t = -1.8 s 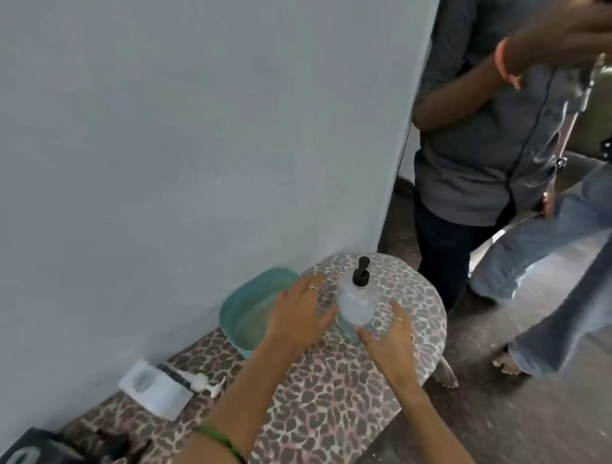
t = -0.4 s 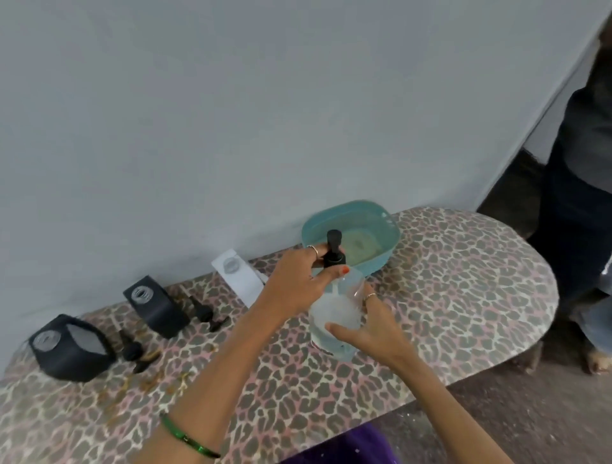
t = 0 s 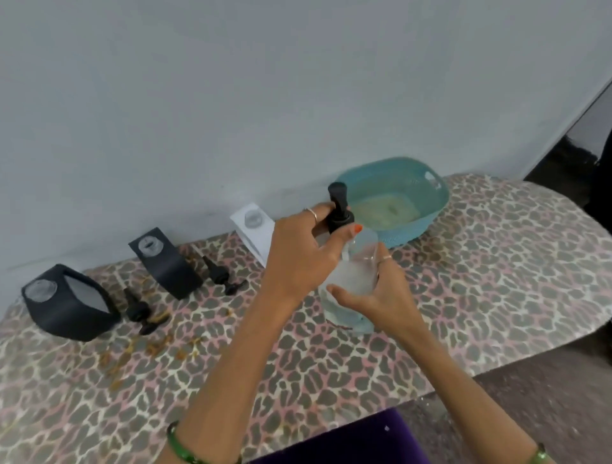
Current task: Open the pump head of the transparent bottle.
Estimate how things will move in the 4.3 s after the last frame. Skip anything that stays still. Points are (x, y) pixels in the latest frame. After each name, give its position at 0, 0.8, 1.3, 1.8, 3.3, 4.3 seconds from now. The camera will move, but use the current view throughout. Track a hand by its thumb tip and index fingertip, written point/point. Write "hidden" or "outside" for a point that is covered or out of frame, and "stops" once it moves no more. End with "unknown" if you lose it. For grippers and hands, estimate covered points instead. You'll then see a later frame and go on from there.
transparent bottle: (350, 277) (345, 296) (352, 300) (345, 297) stops
black pump head with long tube: (339, 217) (347, 258) (345, 267) (349, 274) stops
left hand: (358, 224)/(350, 210) (366, 259)/(363, 245) (375, 250)/(338, 252) (352, 279)/(351, 243) (384, 267)/(354, 246) (375, 275)/(354, 232)
right hand: (325, 286)/(350, 251) (322, 302)/(349, 257) (313, 318)/(352, 283) (317, 307)/(357, 282) (320, 310)/(357, 281) (321, 312)/(359, 284)

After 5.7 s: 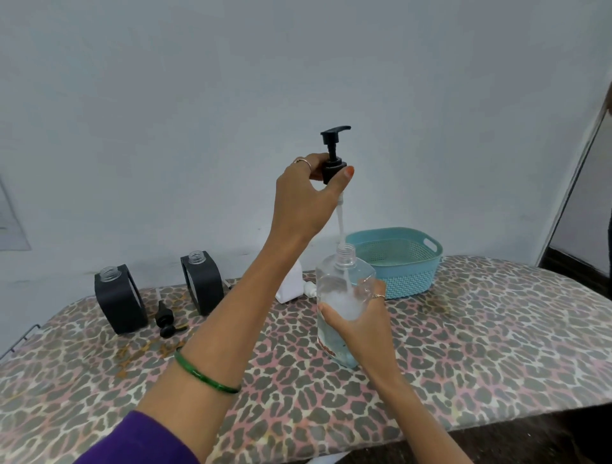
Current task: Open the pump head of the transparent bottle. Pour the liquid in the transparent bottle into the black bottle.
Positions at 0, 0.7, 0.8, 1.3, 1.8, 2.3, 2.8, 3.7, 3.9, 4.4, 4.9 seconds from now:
transparent bottle: (344, 301) (345, 302) (342, 304) (341, 301) (343, 303) (345, 302) (342, 303) (335, 303) (355, 300) (343, 301) (355, 308)
black pump head with long tube: (334, 169) (165, 110) (130, 135) (14, 334) (33, 381) (41, 379) (32, 397) stops
black square bottle: (121, 299) (121, 299) (121, 299) (121, 299) (121, 299) (121, 299) (121, 299) (106, 298) (124, 283) (177, 302) (268, 337)
left hand: (347, 164)/(340, 158) (174, 91)/(195, 121) (137, 113)/(159, 145) (34, 312)/(17, 350) (65, 357)/(38, 396) (81, 352)/(45, 392) (95, 308)/(47, 319) (129, 293)/(98, 291) (141, 278)/(116, 271) (181, 301)/(155, 271) (279, 346)/(262, 307)
right hand: (321, 306)/(355, 284) (320, 306)/(354, 280) (318, 305)/(352, 280) (317, 304)/(348, 276) (319, 304)/(356, 280) (319, 304)/(355, 281) (310, 304)/(354, 280) (307, 305)/(341, 283) (325, 304)/(358, 279) (319, 304)/(351, 280) (332, 313)/(366, 288)

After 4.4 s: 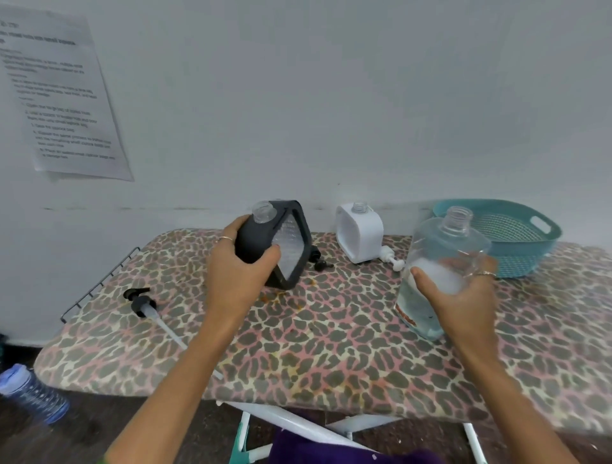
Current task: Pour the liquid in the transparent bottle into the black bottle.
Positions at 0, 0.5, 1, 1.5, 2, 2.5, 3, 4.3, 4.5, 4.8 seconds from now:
transparent bottle: (441, 271) (457, 281) (460, 275) (439, 273) (438, 265) (441, 263) (447, 260) (451, 258) stops
black square bottle: (274, 244) (365, 295) (361, 295) (358, 295) stops
left hand: (276, 244)/(253, 211) (369, 305)/(354, 263) (372, 312)/(351, 272) (368, 313)/(347, 278) (371, 314)/(351, 279) (371, 314)/(350, 275) (371, 315)/(346, 275) stops
right hand: (412, 270)/(455, 250) (429, 282)/(474, 261) (436, 305)/(474, 251) (433, 308)/(452, 250) (434, 299)/(445, 238) (431, 289)/(441, 236) (434, 286)/(442, 232) (437, 284)/(438, 227) (436, 279)/(437, 227) (437, 278)/(436, 225)

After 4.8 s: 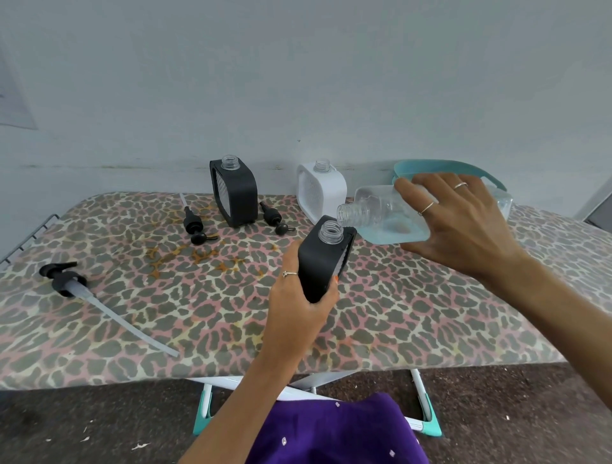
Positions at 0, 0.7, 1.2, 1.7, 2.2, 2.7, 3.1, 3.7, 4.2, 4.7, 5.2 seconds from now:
transparent bottle: (416, 214) (417, 212) (418, 210) (418, 208) stops

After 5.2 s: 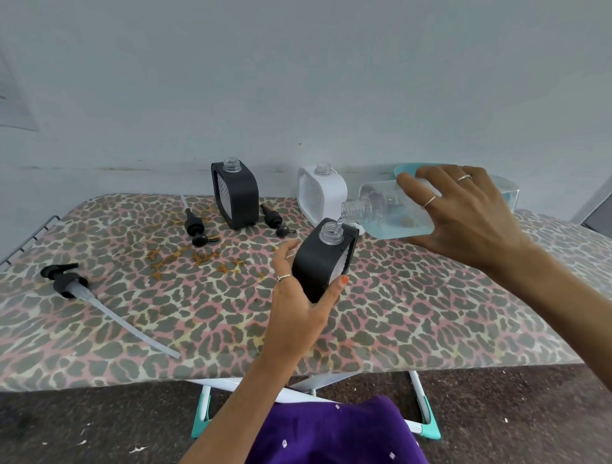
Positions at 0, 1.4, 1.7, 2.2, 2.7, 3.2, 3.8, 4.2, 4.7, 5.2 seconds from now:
left hand: (346, 279)/(304, 240) (334, 269)/(312, 236) (331, 266)/(313, 236) (331, 265)/(313, 233) (325, 264)/(315, 239) stops

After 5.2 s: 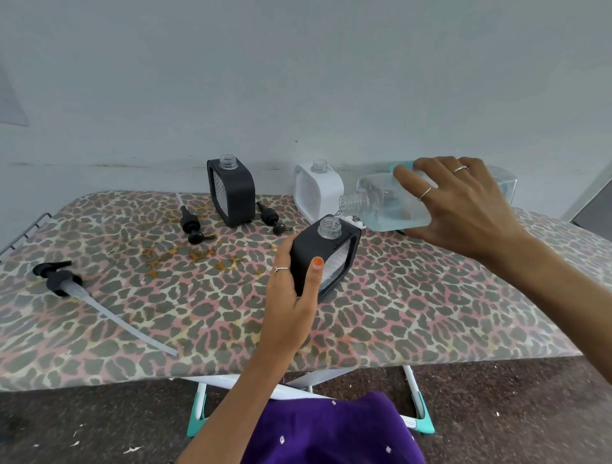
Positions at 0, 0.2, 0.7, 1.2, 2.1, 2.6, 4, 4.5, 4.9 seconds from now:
transparent bottle: (420, 199) (420, 199) (423, 199) (425, 199) (420, 199) (415, 203) (470, 241) (482, 234) (482, 234)
left hand: (321, 260)/(306, 231) (321, 260)/(309, 233) (320, 261)/(308, 233) (320, 260)/(303, 232) (320, 261)/(303, 231) (321, 259)/(303, 230) (325, 261)/(300, 231) (340, 265)/(310, 229) (331, 261)/(304, 228)
right hand: (401, 226)/(404, 167) (401, 226)/(405, 167) (405, 230)/(408, 167) (407, 229)/(408, 167) (399, 223)/(403, 167) (400, 232)/(402, 172) (443, 232)/(481, 220) (442, 242)/(510, 211) (405, 243)/(425, 216)

